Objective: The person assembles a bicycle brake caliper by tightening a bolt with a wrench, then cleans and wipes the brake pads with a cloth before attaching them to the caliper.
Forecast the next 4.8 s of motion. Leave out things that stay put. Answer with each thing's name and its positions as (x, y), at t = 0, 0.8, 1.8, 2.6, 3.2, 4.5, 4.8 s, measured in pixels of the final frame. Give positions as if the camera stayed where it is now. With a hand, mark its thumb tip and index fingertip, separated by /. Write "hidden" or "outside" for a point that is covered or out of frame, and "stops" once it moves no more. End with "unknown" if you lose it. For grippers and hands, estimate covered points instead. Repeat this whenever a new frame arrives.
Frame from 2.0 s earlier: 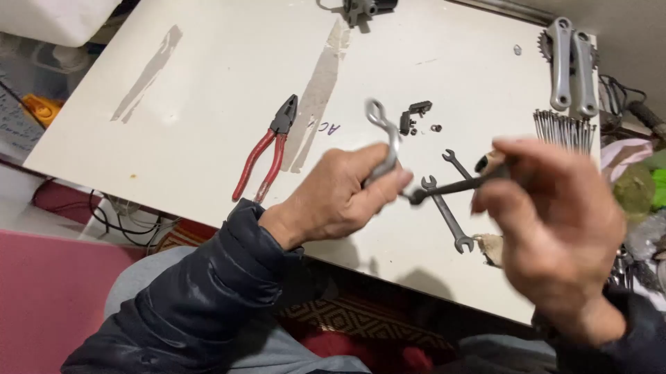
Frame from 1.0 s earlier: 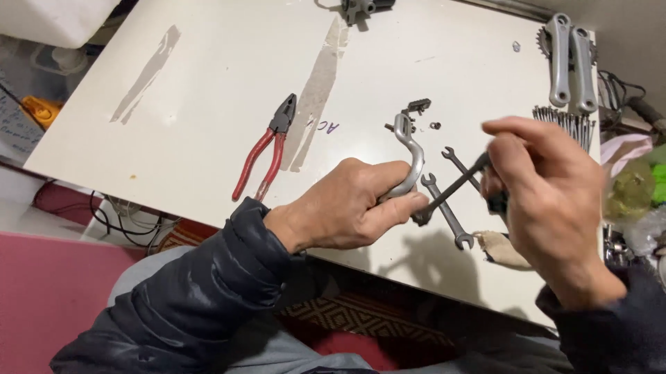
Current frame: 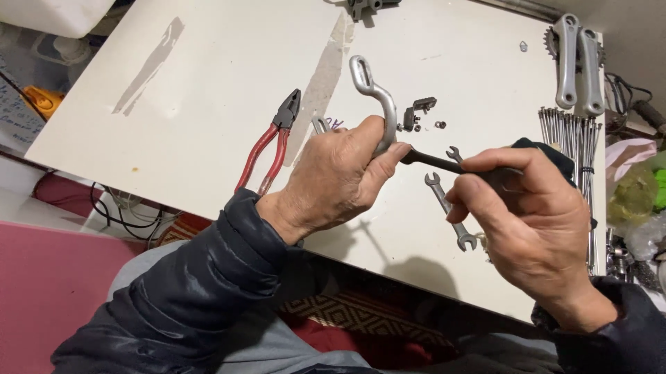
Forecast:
silver bicycle brake caliper: (385, 127) (410, 172) (382, 183) (382, 155) (371, 127) (357, 108) (391, 166)
dark open-ended wrench: (456, 167) (471, 170) (440, 192) (446, 181) (432, 186) (412, 171) (448, 171)
left hand: (402, 150)/(378, 150) (427, 194)/(391, 200) (412, 158)/(408, 186) (399, 169)/(369, 179) (395, 139)/(393, 158) (376, 122)/(360, 131) (404, 189)/(389, 201)
right hand: (463, 180)/(469, 168) (467, 163)/(469, 138) (449, 171)/(448, 173) (472, 184)/(472, 155) (444, 184)/(424, 166) (434, 234)/(427, 191) (488, 141)/(469, 129)

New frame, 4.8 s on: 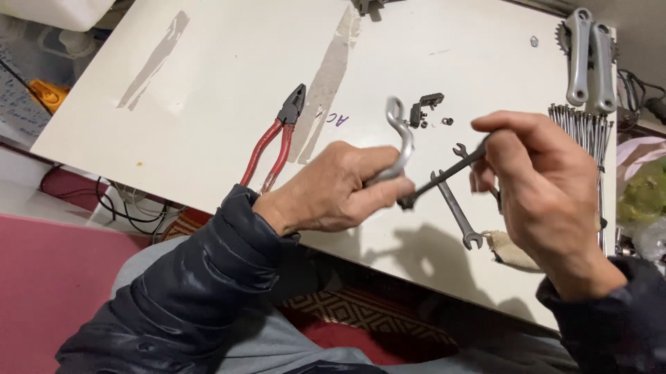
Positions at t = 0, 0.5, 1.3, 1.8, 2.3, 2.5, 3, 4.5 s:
silver bicycle brake caliper: (395, 164) (372, 124) (408, 171) (351, 100) (422, 178) (403, 153) (375, 114) (400, 164)
dark open-ended wrench: (454, 169) (423, 185) (451, 183) (414, 164) (451, 183) (430, 197) (415, 176) (447, 169)
left hand: (409, 188)/(393, 200) (399, 130)/(397, 150) (427, 195)/(414, 205) (377, 103)/(371, 114) (430, 211)/(404, 213) (426, 172)/(424, 181) (392, 131)/(365, 137) (412, 187)/(384, 192)
right hand: (496, 140)/(477, 127) (430, 181)/(403, 186) (480, 116)/(471, 138) (428, 218)/(427, 166) (478, 125)/(460, 136) (428, 170)/(414, 173) (434, 227)/(429, 193) (480, 153)/(464, 125)

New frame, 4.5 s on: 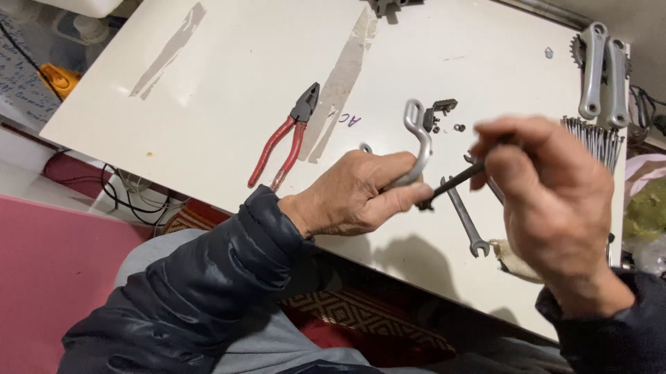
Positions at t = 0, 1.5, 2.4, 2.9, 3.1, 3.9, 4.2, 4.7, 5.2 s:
silver bicycle brake caliper: (414, 168) (394, 139) (432, 177) (377, 115) (369, 109) (366, 113) (368, 128) (406, 165) (380, 130)
dark open-ended wrench: (463, 176) (434, 180) (465, 176) (427, 177) (412, 177) (409, 181) (415, 177) (452, 170) (451, 171)
left hand: (425, 191)/(397, 195) (422, 145)/(407, 172) (441, 208)/(407, 210) (406, 114)/(403, 141) (397, 111)/(391, 133) (393, 114)/(389, 134) (400, 116)/(393, 147) (430, 164)/(391, 183) (403, 131)/(381, 146)
right hand: (499, 161)/(482, 132) (442, 158)/(435, 170) (505, 110)/(483, 116) (434, 173)/(407, 183) (404, 204)/(388, 209) (402, 202)/(384, 210) (405, 194)/(393, 194) (465, 145)/(477, 138) (448, 175)/(470, 171)

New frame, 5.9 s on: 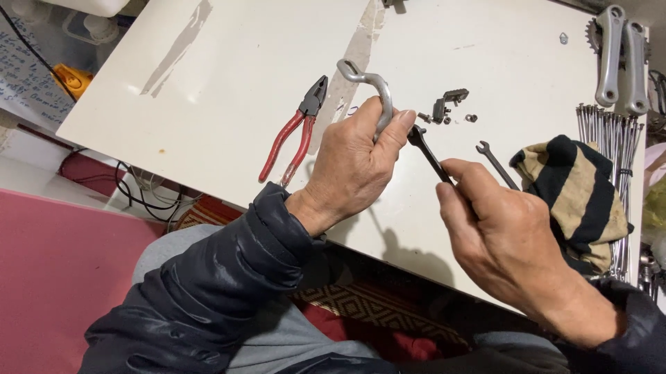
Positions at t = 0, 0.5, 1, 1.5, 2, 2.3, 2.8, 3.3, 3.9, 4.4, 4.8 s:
silver bicycle brake caliper: (383, 116) (386, 113) (377, 124) (401, 187) (391, 134) (375, 138) (393, 178) (382, 133) (386, 174) (379, 137) (379, 160)
dark open-ended wrench: (439, 170) (440, 167) (430, 174) (446, 190) (446, 179) (432, 173) (450, 169) (449, 173) (441, 161) (444, 179) (428, 176)
left hand: (408, 118)/(389, 137) (412, 120)/(404, 126) (407, 114)/(405, 135) (446, 179)/(426, 202) (411, 138)/(380, 157) (404, 113)/(391, 142) (433, 158)/(422, 179) (407, 126)/(380, 151) (423, 149)/(411, 171) (404, 129)/(380, 154) (407, 124)/(403, 148)
right hand: (444, 192)/(445, 168) (452, 192)/(446, 169) (434, 196)/(406, 182) (449, 167)/(438, 157) (448, 187)/(454, 186) (434, 195)/(410, 187) (446, 159)/(443, 147) (446, 181)/(452, 176) (448, 150)/(434, 150) (442, 191)/(446, 193) (420, 201)/(414, 200)

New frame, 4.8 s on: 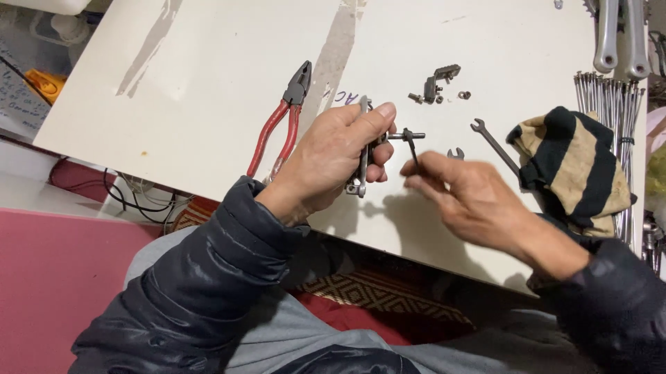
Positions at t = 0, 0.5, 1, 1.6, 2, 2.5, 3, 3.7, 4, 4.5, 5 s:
silver bicycle brake caliper: (365, 148) (380, 145) (368, 145) (392, 153) (401, 154) (450, 157) (484, 177) (501, 183) (454, 158) (405, 160) (387, 157)
dark open-ended wrench: (416, 161) (458, 142) (448, 169) (441, 183) (442, 183) (442, 183) (442, 183) (442, 183) (442, 183) (442, 183) (430, 176)
black and beige striped cloth: (570, 175) (570, 175) (570, 175) (570, 175) (596, 187) (596, 169) (575, 193) (561, 210) (560, 197) (556, 177) (556, 177)
left hand: (391, 107)/(390, 133) (410, 138)/(383, 163) (384, 99)/(387, 117) (394, 112)/(397, 127) (402, 119)/(405, 131) (469, 131)/(469, 134) (519, 178)/(518, 184) (547, 187)/(559, 166) (485, 147)/(474, 163) (421, 134)/(417, 147) (413, 130)/(410, 139)
right hand: (413, 186)/(406, 185) (490, 95)/(484, 111) (454, 174)/(454, 172) (434, 194)/(443, 187) (557, 139)/(567, 143) (591, 152)/(608, 152) (546, 198)/(541, 147) (554, 199)/(539, 183) (585, 164)/(582, 142) (482, 193)/(487, 169) (438, 187)/(433, 172)

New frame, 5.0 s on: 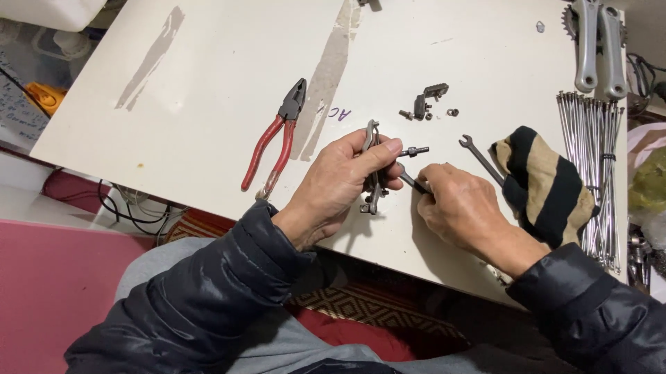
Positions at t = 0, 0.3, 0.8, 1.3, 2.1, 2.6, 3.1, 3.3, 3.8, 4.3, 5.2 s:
silver bicycle brake caliper: (375, 166) (366, 162) (366, 166) (372, 176) (377, 183) (375, 178) (376, 179) (376, 179) (372, 175) (378, 151) (345, 103)
dark open-ended wrench: (418, 186) (419, 189) (422, 192) (418, 187) (422, 194) (427, 198) (426, 197) (425, 196) (425, 197) (441, 185) (412, 160)
left hand: (398, 140)/(397, 150) (387, 133)/(386, 145) (381, 140)/(382, 151) (384, 142)/(388, 159) (387, 147)/(401, 171) (389, 144)/(383, 168) (389, 144)/(381, 173) (390, 145)/(379, 167) (389, 146)/(389, 166) (399, 164)/(389, 168) (372, 110)/(371, 112)
right hand: (427, 197)/(422, 182) (426, 201)/(424, 194) (419, 205)/(416, 192) (409, 201)/(406, 178) (411, 203)/(401, 188) (418, 203)/(414, 177) (415, 201)/(409, 183) (415, 201)/(406, 182) (416, 207)/(412, 176) (461, 193)/(448, 185) (415, 226)/(415, 166)

